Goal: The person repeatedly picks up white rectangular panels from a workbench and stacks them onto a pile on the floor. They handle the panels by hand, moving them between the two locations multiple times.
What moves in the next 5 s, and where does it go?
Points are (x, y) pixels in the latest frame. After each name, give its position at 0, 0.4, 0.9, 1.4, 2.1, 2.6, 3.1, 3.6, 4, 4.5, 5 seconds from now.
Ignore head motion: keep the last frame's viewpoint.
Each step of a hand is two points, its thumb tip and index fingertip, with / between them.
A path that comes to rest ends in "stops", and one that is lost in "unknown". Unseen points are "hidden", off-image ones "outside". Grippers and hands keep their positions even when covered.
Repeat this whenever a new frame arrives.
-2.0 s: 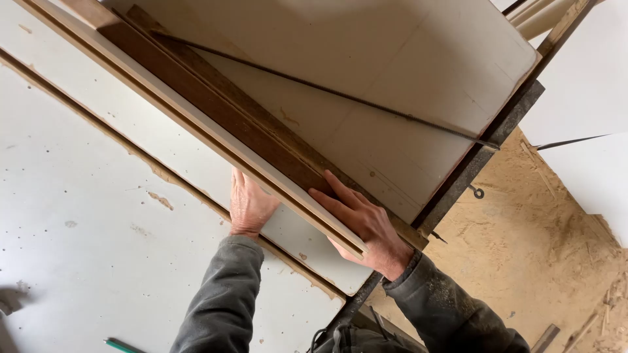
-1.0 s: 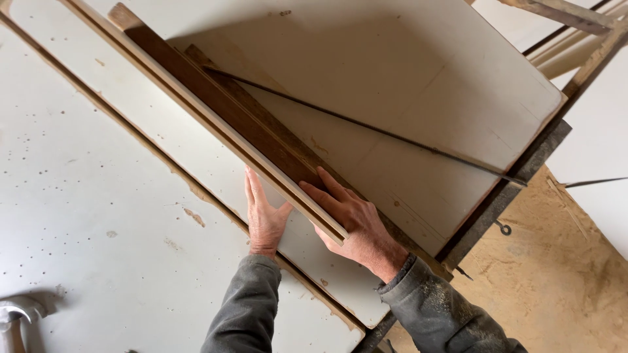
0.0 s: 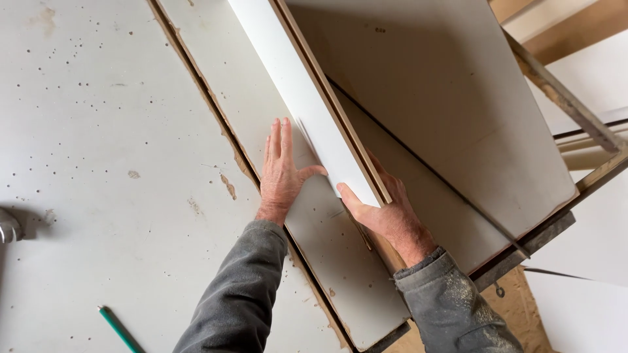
white rectangular panel: (299, 88) (304, 64) (250, 49) (255, 162) (311, 314) (256, 332) outside outside outside outside outside
left hand: (325, 172)/(284, 120) (319, 155)/(271, 110) (215, 183)/(211, 164) (218, 302)/(273, 268) outside outside outside outside outside outside outside
right hand: (343, 187)/(354, 146) (330, 165)/(337, 144) (240, 171)/(261, 169) outside outside outside outside outside outside outside outside

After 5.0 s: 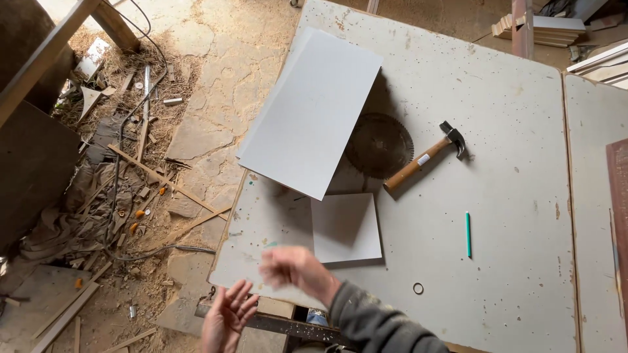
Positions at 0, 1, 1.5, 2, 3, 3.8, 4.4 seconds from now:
left hand: (219, 285)/(242, 278) outside outside outside outside outside outside

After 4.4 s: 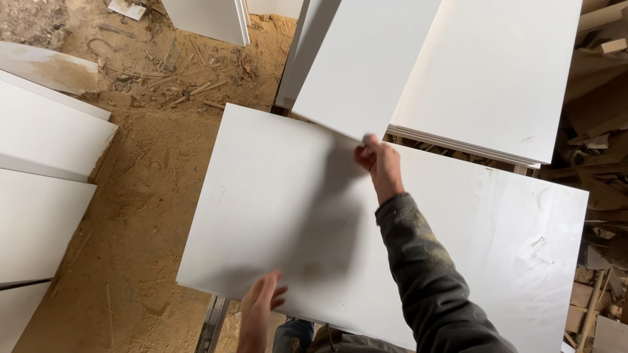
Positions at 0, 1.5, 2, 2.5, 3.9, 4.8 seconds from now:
white rectangular panel: (368, 57) outside outside outside outside outside
left hand: (270, 276)/(277, 272) outside outside outside outside outside
right hand: (370, 138)/(365, 144) outside unknown

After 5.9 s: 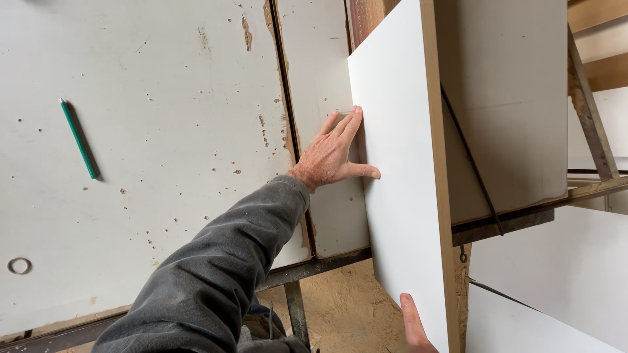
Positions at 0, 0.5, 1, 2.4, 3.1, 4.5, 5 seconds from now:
white rectangular panel: (404, 167) (404, 142) (400, 116) (402, 78) (403, 58) (393, 101) outside
left hand: (378, 181)/(354, 109) (375, 161)/(352, 87) (369, 150)/(352, 70) (363, 131)/(349, 44) (364, 128)/(352, 37) (381, 179)/(387, 21) outside
right hand: (407, 297)/(429, 277) (402, 276)/(417, 257) (397, 250)/(399, 238) (388, 132)/(399, 122) (387, 93)/(399, 82) (400, 234)/(418, 209) unknown

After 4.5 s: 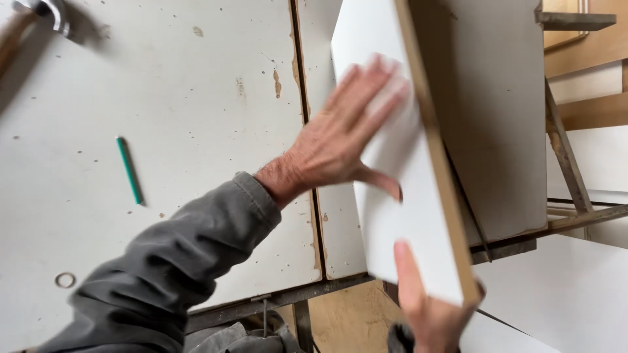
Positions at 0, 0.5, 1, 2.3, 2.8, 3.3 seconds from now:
white rectangular panel: (402, 147) outside (460, 284) (418, 184) (417, 179) (417, 179)
left hand: (390, 207)/(401, 90) outside (403, 277)/(378, 217) (376, 218)/(374, 152) stops

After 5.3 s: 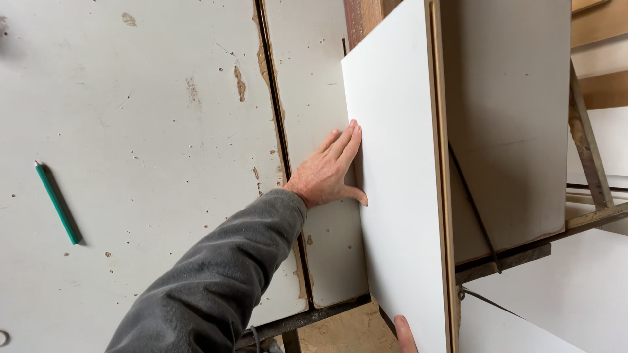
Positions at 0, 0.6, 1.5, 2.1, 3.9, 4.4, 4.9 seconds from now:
white rectangular panel: (402, 172) (400, 142) (399, 110) (398, 89) (317, 79) (272, 237) outside
left hand: (365, 210)/(356, 127) (362, 181)/(351, 90) (359, 176)/(349, 86) (357, 168)/(348, 75) (247, 55)/(302, 73) (177, 266)/(231, 225) outside

